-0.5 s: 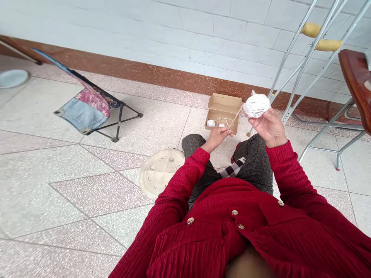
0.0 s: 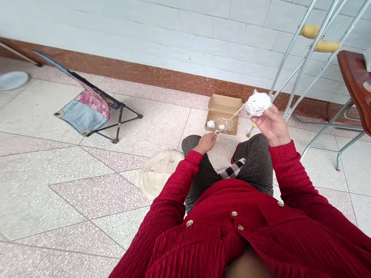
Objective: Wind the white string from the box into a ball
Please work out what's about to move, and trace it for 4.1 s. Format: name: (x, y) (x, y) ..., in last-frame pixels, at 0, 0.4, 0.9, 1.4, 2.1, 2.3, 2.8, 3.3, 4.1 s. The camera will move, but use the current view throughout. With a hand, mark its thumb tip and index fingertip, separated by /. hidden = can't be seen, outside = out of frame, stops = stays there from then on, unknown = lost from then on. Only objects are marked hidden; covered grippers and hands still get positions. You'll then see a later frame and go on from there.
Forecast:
large white string ball: (258, 103) (239, 117) (237, 122) (238, 131) (229, 142) (237, 136) (239, 124) (244, 124) (240, 138)
left hand: (220, 136)/(221, 134) (237, 124)/(237, 117) (233, 138)/(231, 145) (227, 126)/(225, 135) (227, 133)/(225, 139) (229, 132)/(227, 139) (232, 143)/(230, 151) (232, 142)/(229, 151) (229, 140)/(228, 147)
right hand: (262, 110)/(257, 96) (243, 122)/(239, 108) (234, 127)/(237, 118) (242, 134)/(237, 123) (232, 146)/(230, 138) (242, 139)/(235, 130) (237, 131)/(240, 123) (246, 127)/(244, 122) (247, 141)/(238, 132)

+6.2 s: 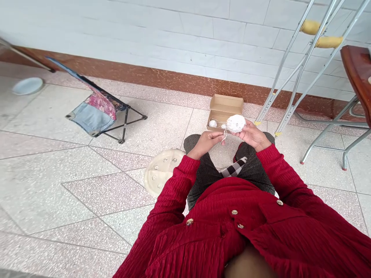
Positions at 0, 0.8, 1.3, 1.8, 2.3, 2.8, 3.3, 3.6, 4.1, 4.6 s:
large white string ball: (236, 124) (233, 115) (232, 116) (228, 120) (245, 111) (229, 140) (231, 145) (231, 133) (234, 120) (232, 147)
left hand: (227, 136)/(224, 144) (225, 128)/(222, 114) (232, 127)/(233, 128) (222, 115)/(226, 117) (222, 145)/(222, 150) (223, 124)/(222, 132) (218, 117)/(219, 120) (225, 126)/(226, 132) (235, 138)/(232, 147) (228, 137)/(226, 140)
right hand: (240, 127)/(234, 119) (235, 119)/(233, 111) (233, 122)/(233, 113) (232, 122)/(229, 117) (242, 114)/(247, 111) (232, 147)/(227, 134) (234, 151)/(229, 142) (235, 140)/(231, 127) (232, 125)/(239, 117) (238, 149)/(230, 142)

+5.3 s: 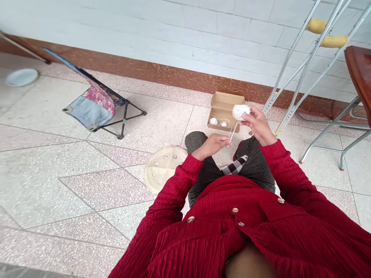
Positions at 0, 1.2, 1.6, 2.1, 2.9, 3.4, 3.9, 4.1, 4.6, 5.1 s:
large white string ball: (241, 112) (233, 136) (239, 127) (235, 136) (242, 133) (250, 119) (244, 117) (237, 118) (241, 116) (242, 114)
left hand: (232, 142)/(232, 147) (227, 134)/(228, 138) (230, 135)/(230, 142) (228, 138)/(228, 143) (229, 134)/(231, 135) (226, 131)/(227, 137) (220, 128)/(221, 117) (234, 123)/(235, 113) (233, 135)/(234, 140) (232, 142)/(231, 150)
right hand: (240, 115)/(242, 109) (233, 139)/(233, 133) (243, 129)/(236, 121) (237, 141)/(235, 132) (248, 137)/(237, 124) (254, 124)/(249, 112) (248, 121)/(244, 111) (242, 123)/(238, 113) (242, 119)/(242, 113) (246, 115)/(244, 109)

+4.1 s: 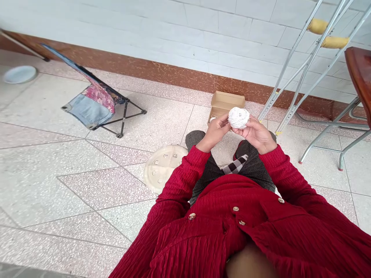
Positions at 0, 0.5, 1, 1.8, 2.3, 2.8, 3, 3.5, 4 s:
large white string ball: (239, 117) (242, 115) (244, 113) (238, 137) (244, 118) (240, 140) (244, 122) (236, 138) (245, 118)
left hand: (235, 122)/(236, 113) (234, 134)/(235, 139) (233, 141)/(232, 149) (228, 131)/(228, 137) (234, 145)/(234, 151) (230, 136)/(230, 142) (234, 141)/(233, 149) (231, 141)/(228, 148) (235, 144)/(232, 153)
right hand: (243, 122)/(239, 112) (244, 118)/(244, 113) (247, 114)/(246, 109) (243, 143)/(235, 130) (240, 125)/(245, 115) (245, 144)/(236, 133) (249, 127)/(246, 118) (238, 143)/(236, 133) (245, 125)/(246, 115)

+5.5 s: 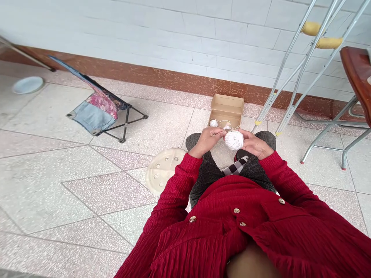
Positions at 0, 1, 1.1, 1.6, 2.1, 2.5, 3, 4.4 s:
large white string ball: (234, 140) (230, 143) (231, 140) (237, 119) (230, 140) (232, 136) (237, 121) (237, 125)
left hand: (227, 132)/(225, 140) (225, 131)/(225, 136) (226, 132)/(226, 137) (232, 144)/(228, 153) (228, 129)/(226, 134) (228, 125)/(226, 131) (233, 139)/(229, 147) (228, 126)/(228, 135)
right hand: (239, 145)/(232, 133) (233, 148)/(230, 137) (235, 146)/(231, 133) (236, 124)/(238, 113) (234, 145)/(228, 135) (238, 142)/(230, 131) (236, 129)/(237, 119) (240, 131)/(235, 118)

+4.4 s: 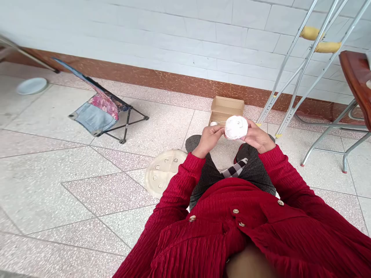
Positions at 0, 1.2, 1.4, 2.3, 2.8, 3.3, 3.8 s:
large white string ball: (236, 127) (237, 122) (231, 132) (231, 137) (237, 121) (230, 136) (230, 132)
left hand: (228, 129)/(227, 138) (229, 150)/(222, 157) (228, 138)/(222, 145) (227, 135)/(223, 142) (230, 134)/(227, 143) (227, 133)/(223, 140) (226, 130)/(224, 138)
right hand: (239, 133)/(234, 121) (235, 125)/(242, 121) (230, 138)/(235, 130) (231, 141)/(233, 131) (240, 125)/(240, 117) (233, 140)/(233, 131) (235, 137)/(232, 126)

